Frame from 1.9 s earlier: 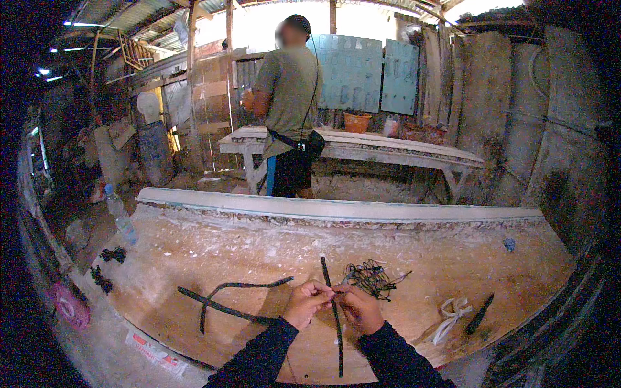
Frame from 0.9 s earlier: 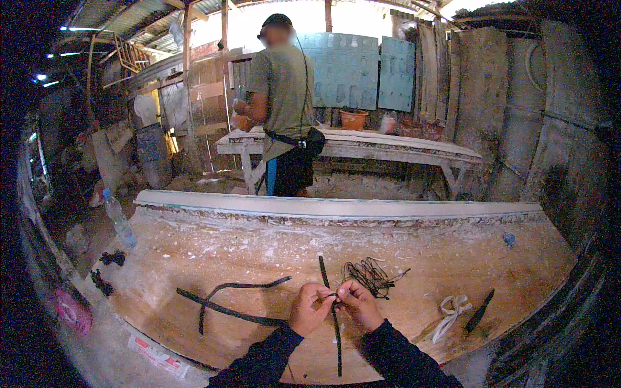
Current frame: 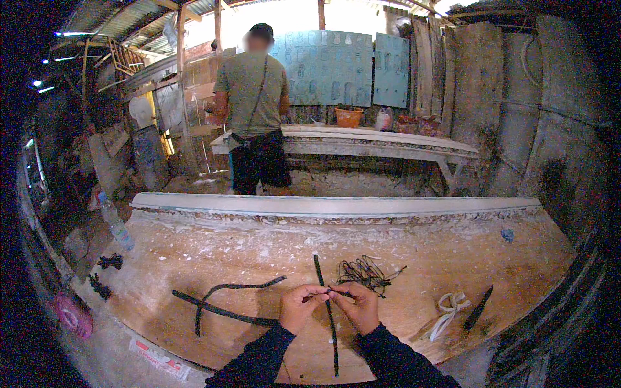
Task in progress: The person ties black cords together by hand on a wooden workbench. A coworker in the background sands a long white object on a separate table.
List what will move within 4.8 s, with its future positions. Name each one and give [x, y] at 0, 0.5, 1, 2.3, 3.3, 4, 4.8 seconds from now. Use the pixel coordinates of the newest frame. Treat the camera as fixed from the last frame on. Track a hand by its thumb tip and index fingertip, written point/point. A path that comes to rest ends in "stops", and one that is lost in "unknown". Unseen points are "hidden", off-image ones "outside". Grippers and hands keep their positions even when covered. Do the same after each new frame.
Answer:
black cord strip: [330, 290] [334, 294] [335, 294] [328, 292] [317, 295] stops
left hand: [324, 296]/[324, 291] [325, 298]/[328, 292] [324, 299]/[324, 293] [324, 296]/[325, 291] [307, 284]/[306, 284] [319, 290]/[319, 285] [318, 294]/[318, 287]
right hand: [334, 296]/[336, 289] [335, 299]/[337, 295] [333, 299]/[334, 298] [332, 295]/[331, 290] [326, 304]/[325, 295] [324, 301]/[325, 296] [324, 301]/[326, 306]

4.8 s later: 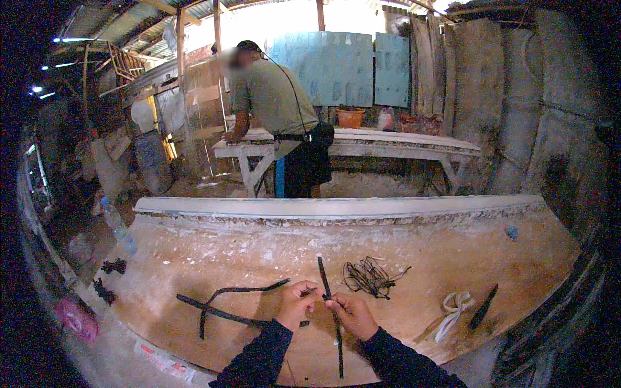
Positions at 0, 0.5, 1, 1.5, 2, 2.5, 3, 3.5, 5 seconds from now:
black cord strip: [321, 295] [340, 295] [326, 288] [328, 287] [355, 298] [335, 286] [312, 300] [336, 286] [315, 287]
left hand: [322, 297]/[322, 289] [343, 308]/[339, 285] [311, 287]/[310, 281] [316, 290]/[318, 291] [342, 322]/[340, 324] [313, 285]/[303, 286] [297, 282]/[297, 281] [327, 306]/[321, 305] [299, 281]/[297, 273]
right hand: [328, 303]/[330, 308] [350, 286]/[348, 284] [345, 290]/[342, 286] [345, 296]/[339, 290] [361, 282]/[366, 283] [351, 288]/[354, 283] [326, 323]/[321, 317] [344, 293]/[350, 290] [336, 303]/[333, 297]

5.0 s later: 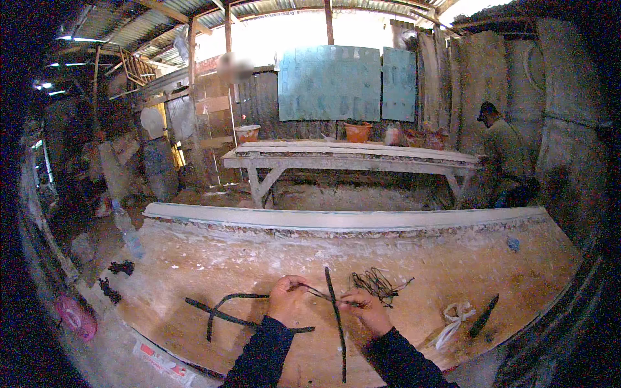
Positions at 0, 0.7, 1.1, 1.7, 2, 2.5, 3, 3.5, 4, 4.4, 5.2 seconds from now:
black cord strip: [321, 295] [328, 296] [356, 302] [310, 307] [323, 305] [360, 304] [316, 296] [314, 306] [335, 294] [357, 307] [317, 297]
left hand: [306, 289]/[304, 282] [317, 301]/[319, 297] [347, 326]/[339, 322] [305, 285]/[300, 284] [314, 295]/[313, 291] [350, 329]/[346, 327] [307, 285]/[303, 285] [304, 287]/[302, 285] [321, 300]/[317, 297] [352, 334]/[347, 329] [307, 287]/[301, 288]
right hand: [341, 310]/[338, 304] [344, 309]/[344, 306] [363, 290]/[363, 281] [325, 331]/[317, 326] [335, 324]/[334, 320] [363, 287]/[365, 284] [334, 321]/[329, 313] [326, 334]/[319, 326] [347, 304]/[347, 301] [359, 291]/[359, 286] [335, 315]/[335, 307]

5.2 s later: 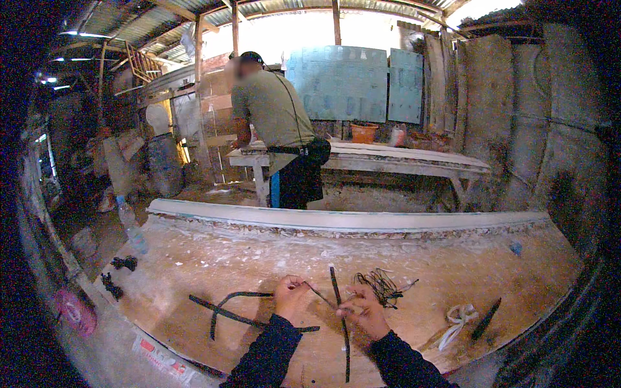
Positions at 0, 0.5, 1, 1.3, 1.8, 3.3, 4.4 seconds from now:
black cord strip: [322, 297] [326, 305] [363, 304] [356, 294] [314, 305] [329, 306] [351, 294]
left hand: [311, 287]/[306, 287] [323, 296]/[317, 294] [355, 332]/[347, 326] [342, 309]/[332, 307] [307, 287]/[304, 288] [327, 299]/[325, 295] [333, 304]/[332, 304]
right hand: [339, 315]/[341, 307] [335, 323]/[337, 321] [366, 290]/[368, 282] [367, 290]/[367, 284] [325, 333]/[319, 327] [336, 320]/[339, 317] [364, 290]/[365, 288]

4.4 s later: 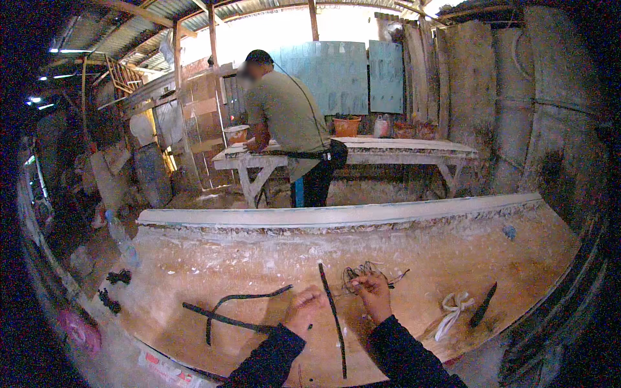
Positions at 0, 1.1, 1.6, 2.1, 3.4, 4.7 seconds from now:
black cord strip: [342, 289] [307, 298] [367, 278] hidden hidden hidden
black cord strip: [337, 319] [337, 319] [337, 319] [338, 319] [334, 287] [332, 272]
left hand: [324, 301]/[323, 301] [292, 281]/[293, 285] [310, 287]/[307, 281] [311, 293]/[312, 284] [286, 278]/[287, 274] [330, 301]/[330, 298]
right hand: [355, 284]/[356, 282] [324, 318]/[322, 317] [371, 279]/[376, 277] [334, 319]/[343, 313] [352, 287]/[349, 300] [338, 300]/[338, 299]

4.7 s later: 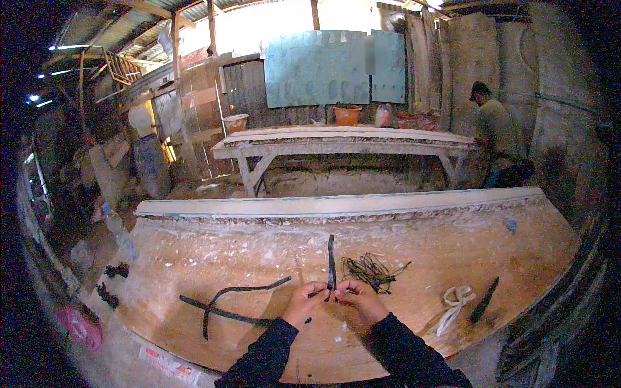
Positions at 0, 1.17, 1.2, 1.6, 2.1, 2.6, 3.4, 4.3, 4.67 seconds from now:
black cord strip: [332, 265] [324, 274] [323, 271] [314, 269] [306, 269] [304, 268] [321, 267] [326, 269] [338, 281]

